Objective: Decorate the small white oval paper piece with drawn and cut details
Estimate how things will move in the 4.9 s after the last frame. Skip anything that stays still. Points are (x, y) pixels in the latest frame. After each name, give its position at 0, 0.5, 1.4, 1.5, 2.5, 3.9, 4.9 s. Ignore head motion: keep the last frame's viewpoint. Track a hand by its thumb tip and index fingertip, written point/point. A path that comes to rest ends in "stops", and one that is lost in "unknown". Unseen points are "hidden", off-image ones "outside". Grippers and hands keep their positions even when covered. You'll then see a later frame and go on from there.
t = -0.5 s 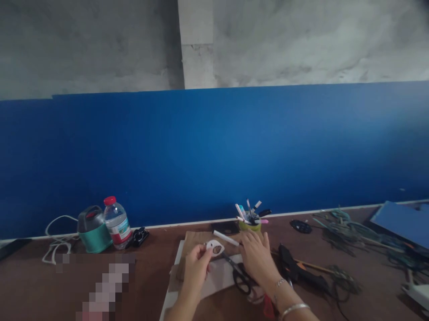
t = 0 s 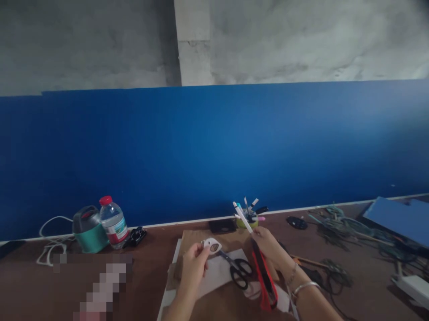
small white oval paper piece: (212, 247) (214, 247) (212, 243) (212, 243) (212, 242) (207, 240) (204, 247)
white marker pen: (237, 225) (248, 216) (242, 210) stops
black-handled scissors: (233, 265) (233, 265) (233, 265) (233, 265) (233, 265) (233, 265) (234, 244)
left hand: (210, 245)/(209, 253) (212, 247)/(209, 255) (212, 242)/(210, 245) (211, 242)/(211, 244) (210, 242)/(209, 244) (204, 243)/(202, 240) (196, 248)/(198, 246)

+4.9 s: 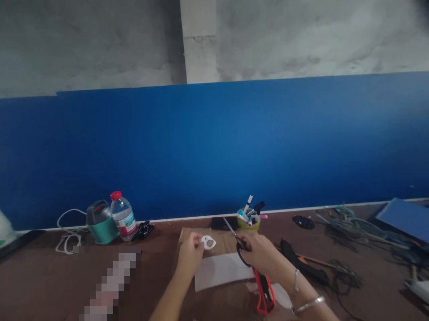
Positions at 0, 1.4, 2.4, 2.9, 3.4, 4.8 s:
small white oval paper piece: (208, 243) (190, 193) (210, 249) (212, 258) stops
black-handled scissors: (238, 240) (202, 290) (220, 268) (235, 248) (238, 242) (228, 270)
left hand: (201, 243)/(202, 241) (189, 197)/(188, 194) (204, 250)/(203, 244) (201, 245)/(205, 244) (221, 234)/(224, 231) (202, 236)/(197, 234)
right hand: (246, 250)/(239, 247) outside/(202, 288) (231, 288)/(220, 271) (244, 262)/(233, 249) (244, 255)/(238, 246) (221, 278)/(222, 274)

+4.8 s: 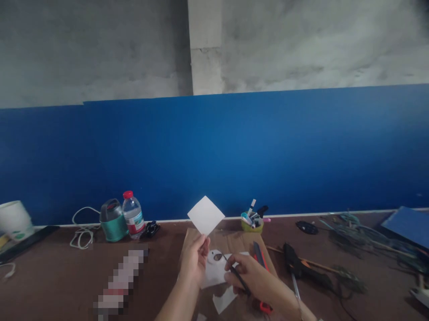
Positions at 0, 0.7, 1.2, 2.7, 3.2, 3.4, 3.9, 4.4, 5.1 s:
black-handled scissors: (232, 269) (227, 256) (228, 257) (226, 257) (226, 258) (224, 260) stops
white square paper: (206, 216) (224, 222) (225, 220) (225, 220) (219, 220) (203, 217) (203, 227) stops
left hand: (207, 237)/(202, 234) (219, 244)/(217, 242) (218, 243)/(214, 240) (221, 243)/(218, 242) (214, 235)/(211, 244) (209, 235)/(205, 236) (216, 240)/(224, 242) (217, 241)/(225, 240) (217, 240)/(221, 239)
right hand: (226, 277)/(226, 273) (218, 264)/(221, 262) (222, 266)/(223, 262) (218, 266)/(223, 266) (221, 270)/(223, 268) (216, 271)/(220, 271) (214, 268)/(216, 263) (215, 265)/(216, 261) (214, 265)/(218, 266)

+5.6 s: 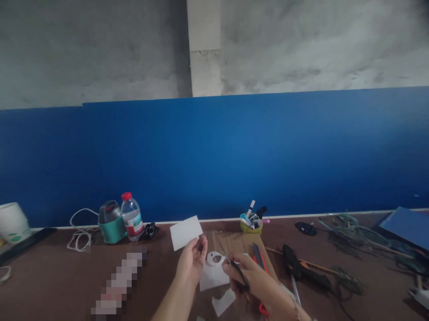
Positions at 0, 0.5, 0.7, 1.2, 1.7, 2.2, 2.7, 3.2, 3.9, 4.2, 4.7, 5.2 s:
black-handled scissors: (230, 261) (234, 245) (230, 248) (236, 250) (228, 256) (226, 261) stops
white square paper: (186, 233) (178, 242) stops
left hand: (200, 240)/(198, 237) (211, 241)/(216, 241) (216, 243)/(220, 244) (227, 251)/(227, 259) (218, 241)/(217, 245) (218, 244)/(216, 246) (217, 243)/(216, 247) (217, 243)/(217, 247) (215, 239)/(226, 242) (214, 241)/(222, 244) (214, 241)/(220, 243) (214, 241)/(218, 242)
right hand: (221, 267)/(223, 270) (235, 259)/(230, 245) (239, 268)/(229, 248) (237, 263)/(232, 251) (220, 262)/(222, 263) (217, 269)/(216, 266) (218, 267)/(219, 265) (217, 267)/(219, 266) (217, 270)/(221, 268) (216, 269)/(220, 270) stops

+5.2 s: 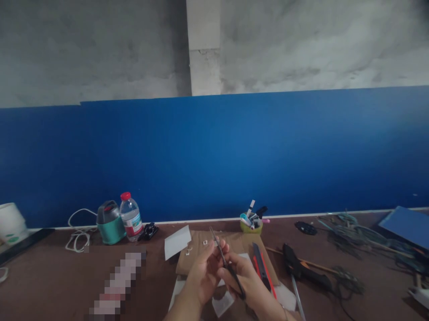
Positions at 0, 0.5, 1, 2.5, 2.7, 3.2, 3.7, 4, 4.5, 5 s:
left hand: (214, 241)/(218, 242) (214, 240)/(219, 241) (214, 240)/(216, 239) (215, 242)/(213, 238) (215, 243)/(212, 237) (215, 242)/(212, 238) (215, 242)/(212, 238) (215, 243)/(213, 238) (215, 240)/(215, 239) (222, 248)/(217, 254)
right hand: (215, 273)/(220, 272) (217, 271)/(220, 271) (217, 272)/(220, 272) (217, 271)/(219, 272) (216, 271)/(219, 272) (215, 272)/(220, 272) (215, 271)/(221, 274) (215, 269)/(221, 273) (216, 265)/(221, 268) (239, 271)/(229, 261)

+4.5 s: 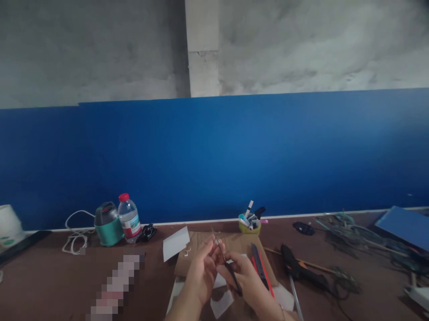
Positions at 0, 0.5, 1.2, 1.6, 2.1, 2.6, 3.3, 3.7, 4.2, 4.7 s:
black-handled scissors: (225, 260) (225, 255) (223, 257) (223, 257) (227, 255) (236, 249) (240, 248) (237, 242) (228, 251) (227, 254)
left hand: (213, 240)/(213, 240) (220, 249)/(216, 255) (217, 250)/(216, 253) (212, 247)/(206, 247) (206, 239)/(206, 243) (225, 258)/(228, 262) (225, 256)/(226, 261) (219, 251)/(220, 256) (221, 253)/(222, 261) (226, 254)/(227, 263)
right hand: (214, 266)/(219, 268) (237, 271)/(228, 262) (237, 273)/(227, 262) (237, 272)/(227, 262) (242, 273)/(230, 260) (227, 257)/(230, 250) (231, 255)/(234, 247) (242, 258)/(236, 250) (236, 269)/(227, 252) (237, 271)/(227, 260)

